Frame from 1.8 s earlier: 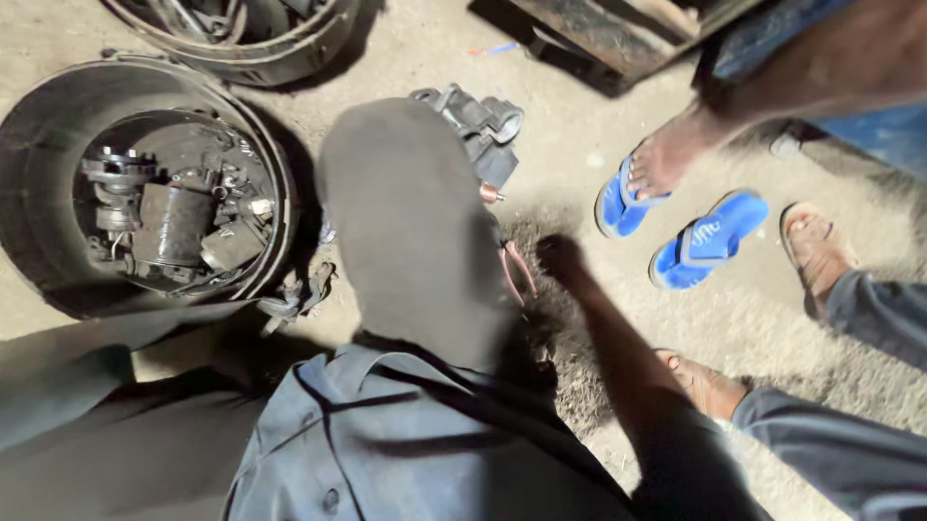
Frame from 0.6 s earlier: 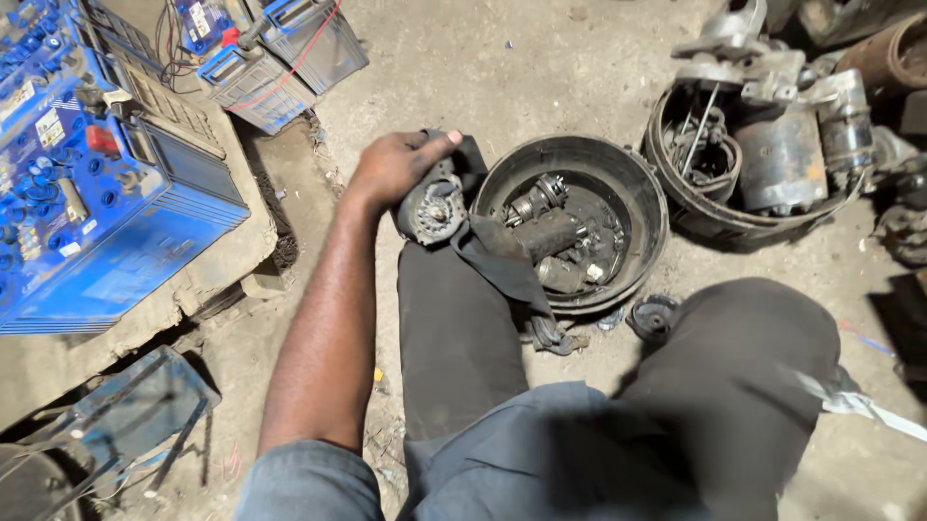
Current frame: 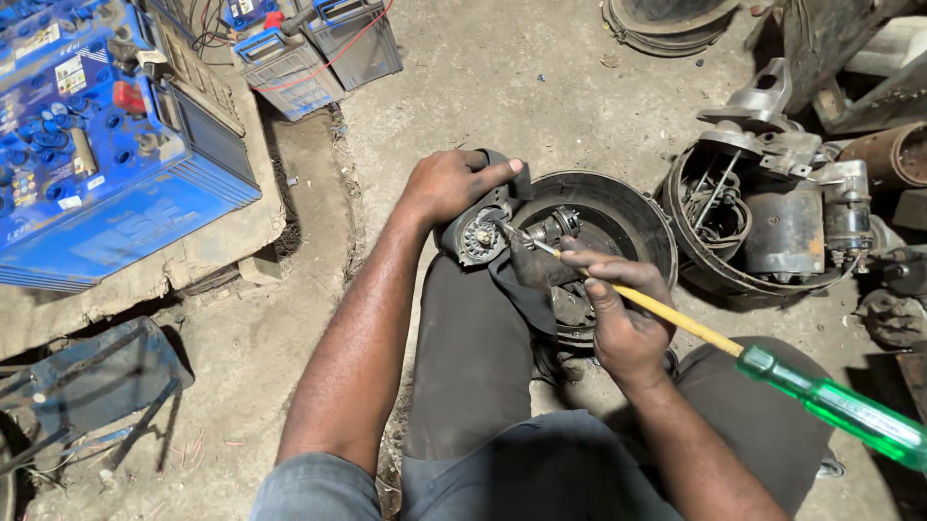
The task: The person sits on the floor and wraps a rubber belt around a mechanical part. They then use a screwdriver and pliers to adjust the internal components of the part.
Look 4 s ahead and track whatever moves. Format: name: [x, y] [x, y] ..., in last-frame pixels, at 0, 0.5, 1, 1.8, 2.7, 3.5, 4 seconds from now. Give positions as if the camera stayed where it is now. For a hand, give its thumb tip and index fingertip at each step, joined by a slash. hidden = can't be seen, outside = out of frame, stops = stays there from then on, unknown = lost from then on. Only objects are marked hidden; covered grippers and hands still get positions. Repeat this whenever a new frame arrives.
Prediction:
cylindrical geared motor part: [481, 234] [479, 234] [480, 230] [491, 222] stops
green-handled screwdriver with yellow shaft: [717, 342] [591, 377] [585, 385] [566, 347] [633, 330] [722, 274] [658, 318]
left hand: [513, 169]/[481, 186] [521, 169]/[501, 182] [523, 166]/[502, 180] [501, 143]/[479, 179] [504, 145]/[480, 175] [512, 150]/[485, 175] [509, 154]/[484, 174]
right hand: [591, 280]/[600, 271] [541, 332]/[532, 300] [543, 322]/[524, 298] [533, 295]/[528, 274] [562, 275]/[559, 249] [603, 241]/[598, 232] [567, 259]/[568, 254]

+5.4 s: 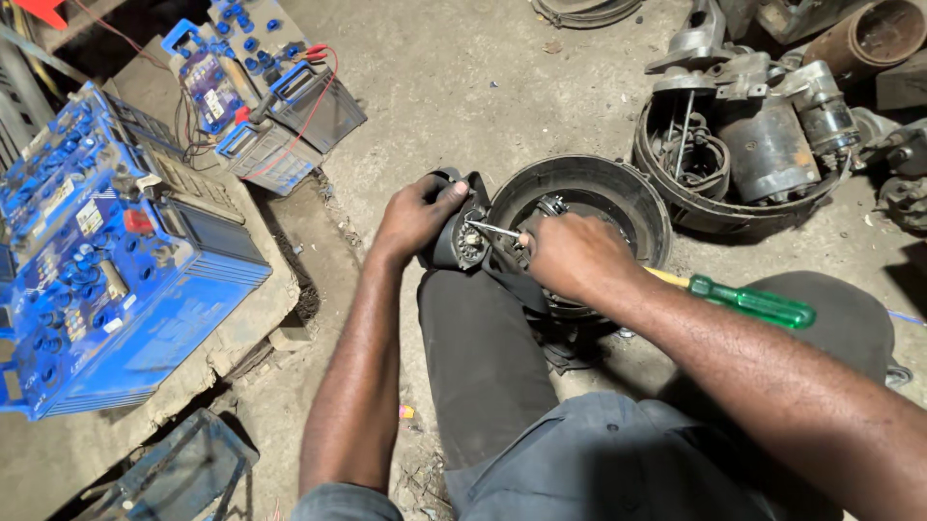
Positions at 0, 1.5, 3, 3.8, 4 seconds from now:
cylindrical geared motor part: [468, 239] [455, 252] [444, 242] [453, 241] [454, 238]
green-handled screwdriver with yellow shaft: [645, 272] [611, 134] [497, 67] [661, 196] [645, 248]
left hand: [466, 188]/[451, 189] [479, 228]/[463, 176] [453, 198]/[456, 177] [466, 176]/[466, 196] [460, 171]/[463, 185]
right hand: [527, 243]/[536, 243] [506, 220]/[515, 215] [481, 189]/[493, 165] [558, 220]/[541, 208] [554, 235]/[536, 219]

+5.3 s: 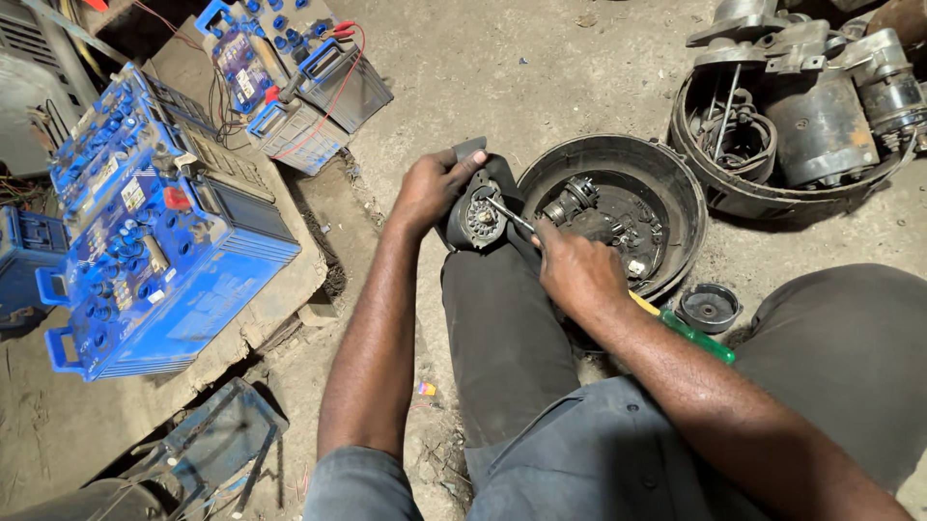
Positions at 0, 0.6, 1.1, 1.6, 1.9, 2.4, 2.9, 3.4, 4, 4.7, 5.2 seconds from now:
cylindrical geared motor part: [479, 216] [477, 216] [455, 213] [431, 211] [470, 212] [507, 216] [529, 215] [534, 217] stops
black rubber belt: [521, 246] [512, 226] [505, 257] [503, 251] [532, 256] [551, 272] [542, 268] [544, 274] stops
green-handled screwdriver with yellow shaft: [616, 287] [618, 289] outside hidden hidden hidden hidden hidden hidden hidden hidden
pink-handled pliers: hidden hidden [819, 478] [795, 471] [842, 446] outside [644, 212] [634, 219] [632, 226] [627, 218] [623, 212]
left hand: [479, 156]/[470, 165] [460, 166]/[458, 173] [496, 188]/[490, 189] [432, 157]/[439, 152] [452, 167]/[461, 166] [504, 154]/[521, 177] [540, 163]/[534, 180] [549, 168]/[535, 185] [551, 168]/[542, 184] stops
right hand: [542, 244]/[543, 234] [543, 242]/[540, 231] outside [764, 450]/[797, 451] [799, 484]/[808, 445] [922, 419]/outside [721, 256]/[685, 194] [708, 245]/[687, 197] [702, 258]/[682, 205] [700, 248]/[682, 194] [702, 229]/[699, 203]

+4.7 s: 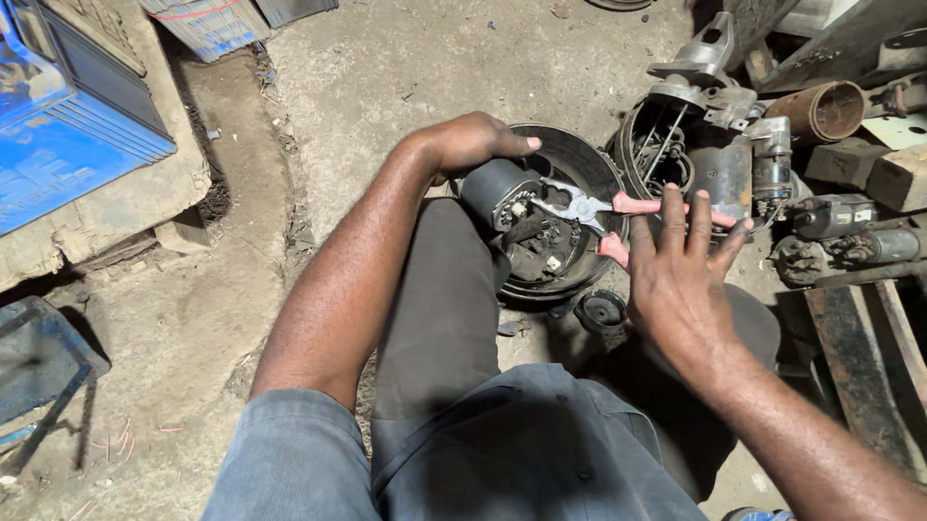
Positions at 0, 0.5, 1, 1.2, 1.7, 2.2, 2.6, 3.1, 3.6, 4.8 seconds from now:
cylindrical geared motor part: [501, 195] [499, 196] [512, 193] [576, 191] [698, 269] [617, 194] [605, 180] [657, 201] [531, 167] [512, 189]
black rubber belt: [495, 260] [495, 261] [499, 250] [518, 245] [622, 296] [576, 248] [558, 232] [594, 240] [510, 234] [492, 251]
pink-handled pliers: [614, 223] [615, 216] [624, 242] [698, 259] [857, 378] [776, 270] [739, 234] [820, 271] [644, 220] [604, 241]
left hand: [538, 148]/[518, 163] [537, 145]/[517, 166] [523, 138]/[520, 152] [599, 140]/[599, 159] [726, 221]/[726, 245] [638, 133]/[646, 154] [615, 119]/[628, 146] [675, 149]/[683, 171] [523, 108]/[549, 145] [496, 136]/[518, 152]
right hand: [649, 265]/[648, 212] [658, 249]/[662, 224] [661, 290]/[654, 238] [719, 304]/[714, 264] [853, 440]/[861, 402] [774, 338]/[769, 263] [749, 299]/[752, 234] [828, 345]/[828, 282] [653, 257]/[646, 214] [628, 298]/[617, 262]

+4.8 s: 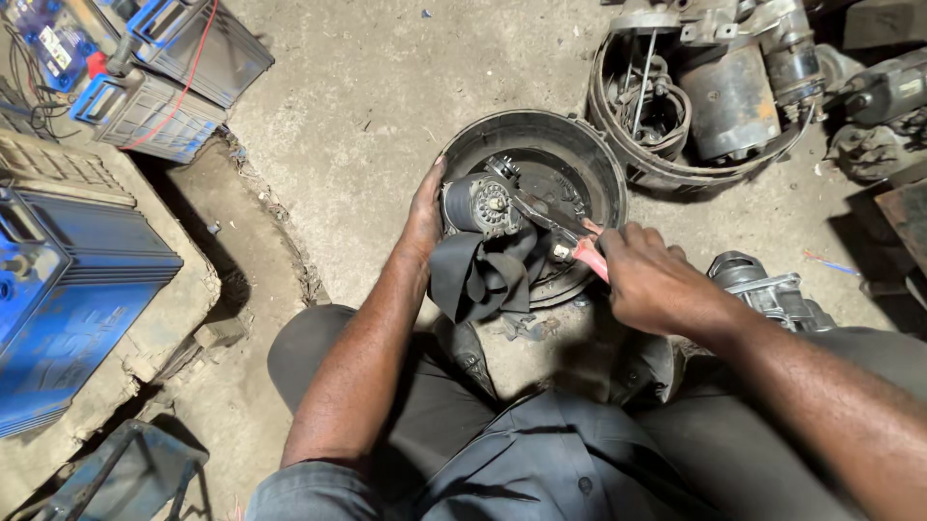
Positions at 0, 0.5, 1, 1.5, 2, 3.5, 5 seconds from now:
cylindrical geared motor part: [481, 204] [491, 203] [497, 201] [510, 192] [541, 182] [542, 189] [503, 163]
black rubber belt: [481, 275] [485, 272] [490, 271] [496, 266] [512, 251] [529, 269] [477, 239]
pink-handled pliers: [585, 243] [592, 242] [594, 251] [602, 246] [628, 248] [625, 268] [582, 245]
left hand: [441, 158]/[476, 160] [455, 153]/[488, 158] [462, 153]/[489, 156] [481, 146]/[496, 138] [510, 129]/[543, 144] [516, 173]/[533, 159] [412, 146]/[447, 148]
right hand: [636, 291]/[617, 250] [631, 294]/[603, 245] [641, 291]/[612, 251] [641, 288]/[629, 264] [652, 287]/[647, 266] [639, 291]/[643, 275] [618, 286]/[609, 258]

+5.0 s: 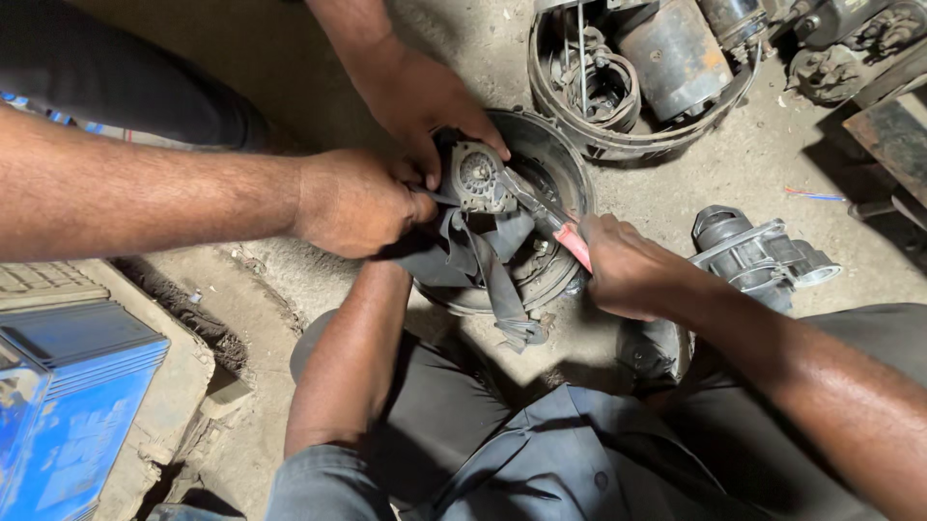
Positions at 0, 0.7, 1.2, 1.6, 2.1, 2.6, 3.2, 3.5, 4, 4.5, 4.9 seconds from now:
cylindrical geared motor part: [475, 175] [470, 185] [468, 189] [471, 194] [483, 188] [490, 191] [506, 189] [508, 194] [521, 203] [528, 203] [537, 199]
black rubber belt: [466, 253] [456, 256] [452, 255] [455, 254] [465, 243] [466, 241] [485, 245] [505, 255] [520, 271] [519, 274] [530, 268]
pink-handled pliers: [569, 236] [567, 231] [563, 234] [562, 230] [574, 218] [582, 205] [604, 222] [607, 232] [618, 242] [624, 235] [633, 240]
left hand: [383, 180]/[417, 174] [362, 179]/[381, 180] [337, 194]/[335, 190] [353, 208]/[371, 201] [363, 218]/[381, 208] [374, 223]/[393, 208] [390, 245]/[406, 224] [476, 242]/[446, 218] [490, 262]/[469, 240] [456, 242]/[463, 245] [470, 254]/[493, 255]
right hand: [612, 269]/[598, 242] [616, 274]/[596, 242] [615, 269]/[593, 241] [607, 270]/[592, 240] [614, 261]/[603, 233] [617, 250]/[607, 230] [651, 265]/[618, 227] [655, 276]/[625, 228] [670, 277]/[649, 240] [667, 266]/[642, 238] [670, 292]/[648, 265]

